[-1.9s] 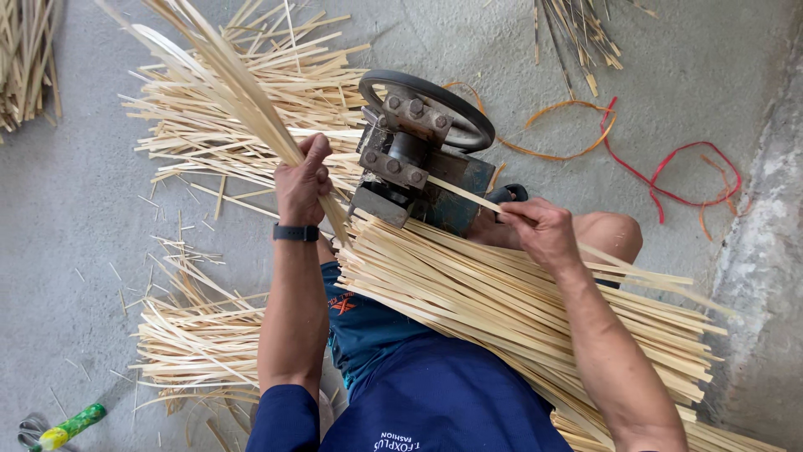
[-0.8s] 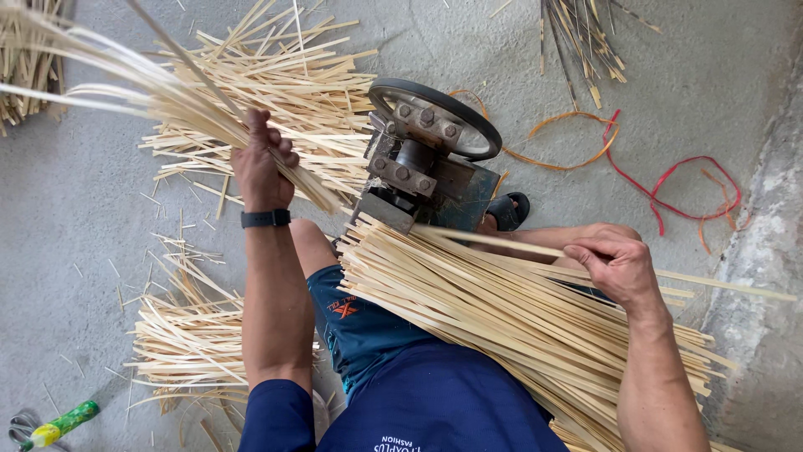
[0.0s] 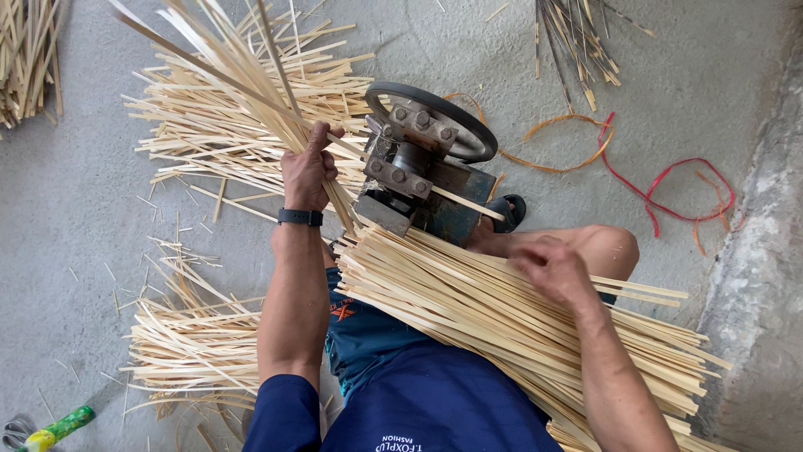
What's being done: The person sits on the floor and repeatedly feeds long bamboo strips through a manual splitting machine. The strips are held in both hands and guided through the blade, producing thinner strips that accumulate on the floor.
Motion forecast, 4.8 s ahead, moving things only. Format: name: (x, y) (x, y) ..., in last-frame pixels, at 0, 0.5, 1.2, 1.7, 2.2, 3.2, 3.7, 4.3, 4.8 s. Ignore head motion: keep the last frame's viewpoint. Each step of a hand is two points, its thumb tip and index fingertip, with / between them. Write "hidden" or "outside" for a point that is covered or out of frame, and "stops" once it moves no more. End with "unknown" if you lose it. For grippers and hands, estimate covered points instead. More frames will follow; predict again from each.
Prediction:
bunch of thin split bamboo strips: (266, 107) (193, 124) (265, 104) (208, 103) (207, 114) (269, 101) (238, 91) (174, 109) (217, 118)
single bamboo strip: hidden (576, 266) (492, 215) (289, 128) hidden hidden hidden hidden hidden
single bamboo strip: hidden hidden hidden hidden hidden (491, 214) (310, 129) hidden hidden
left hand: (321, 124)/(329, 132) (231, 120)/(246, 125) (324, 131)/(326, 138) (258, 106)/(268, 113) (249, 127)/(265, 133) (331, 135)/(332, 130) (292, 106)/(300, 115) (212, 119)/(237, 119) (264, 133)/(276, 147)
right hand: (514, 263)/(515, 254) (549, 258)/(546, 252) (515, 227)/(518, 222) (503, 283)/(505, 277) (513, 283)/(520, 275) (518, 236)/(519, 218) (511, 254)/(511, 244) (521, 276)/(519, 268) (580, 253)/(580, 248)

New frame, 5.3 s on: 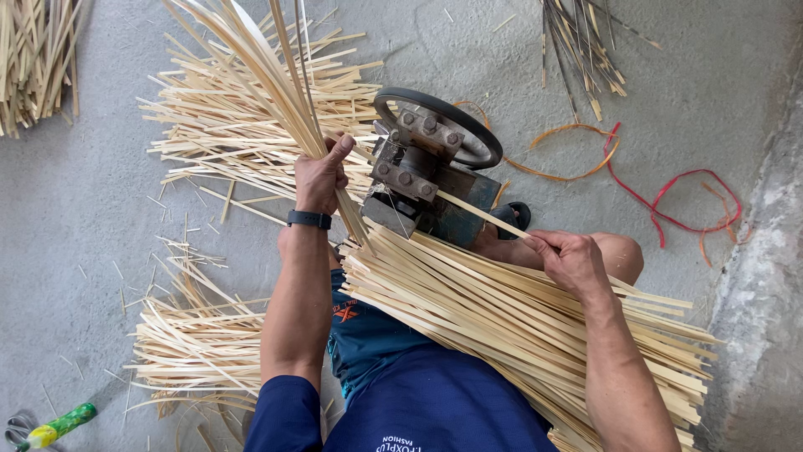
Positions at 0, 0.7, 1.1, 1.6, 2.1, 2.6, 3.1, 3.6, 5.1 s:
bunch of thin split bamboo strips: (282, 100) (202, 102) (239, 102) (274, 104) (264, 104) (248, 125) (251, 129) (253, 131) (290, 108)
single bamboo strip: hidden (568, 274) (593, 257) (501, 224) (329, 139) hidden hidden hidden hidden
single bamboo strip: hidden hidden hidden hidden hidden (584, 288) (568, 301) (561, 301) (497, 224)
left hand: (348, 138)/(345, 136) (256, 105)/(268, 119) (285, 127)/(296, 134) (334, 138)/(333, 133) (311, 119)/(319, 127) (269, 145)/(277, 149) (274, 140)/(285, 139) (274, 139)/(289, 138) (340, 131)/(345, 134)
right hand: (527, 241)/(529, 235) (556, 273)/(554, 266) (563, 247)/(566, 238) (524, 240)/(527, 229) (514, 282)/(516, 274) (555, 275)/(555, 271) (528, 282)/(528, 275) (526, 285)/(529, 280) (526, 240)/(522, 234)

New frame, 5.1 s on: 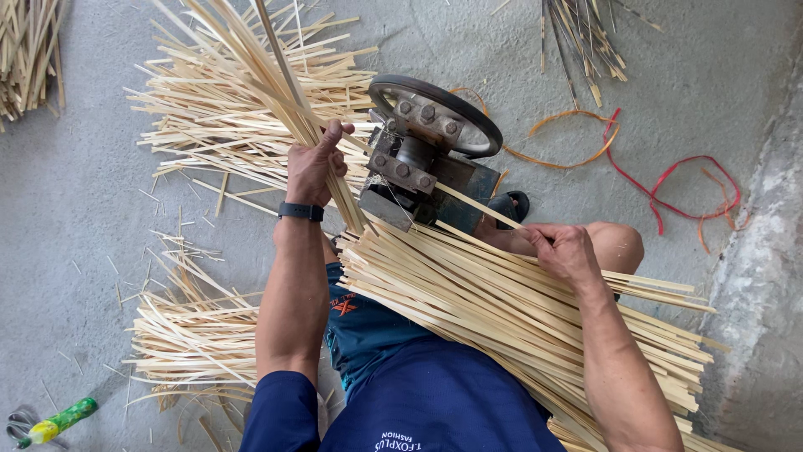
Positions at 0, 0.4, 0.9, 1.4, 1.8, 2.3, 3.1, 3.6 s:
bunch of thin split bamboo strips: (282, 100) (277, 94) (220, 106) (283, 97) (285, 96) (252, 104) (243, 103) (253, 96)
single bamboo strip: (496, 215) (339, 132) hidden hidden hidden hidden hidden hidden
single bamboo strip: hidden hidden (547, 233) (463, 195) hidden hidden hidden hidden
single bamboo strip: hidden hidden hidden hidden hidden (603, 275) (570, 227) (436, 160)
left hand: (334, 123)/(339, 126) (319, 111)/(328, 117) (262, 116)/(277, 122) (341, 129)/(337, 123) (334, 122)/(337, 126) (304, 124)/(307, 126) (294, 121)/(297, 123) (296, 110)/(296, 116)
right hand: (525, 230)/(521, 225) (518, 268)/(522, 256) (534, 234)/(535, 225) (491, 210)/(490, 200) (507, 264)/(505, 257) (560, 275)/(562, 266) (559, 223)/(560, 213) (514, 252)/(518, 241)

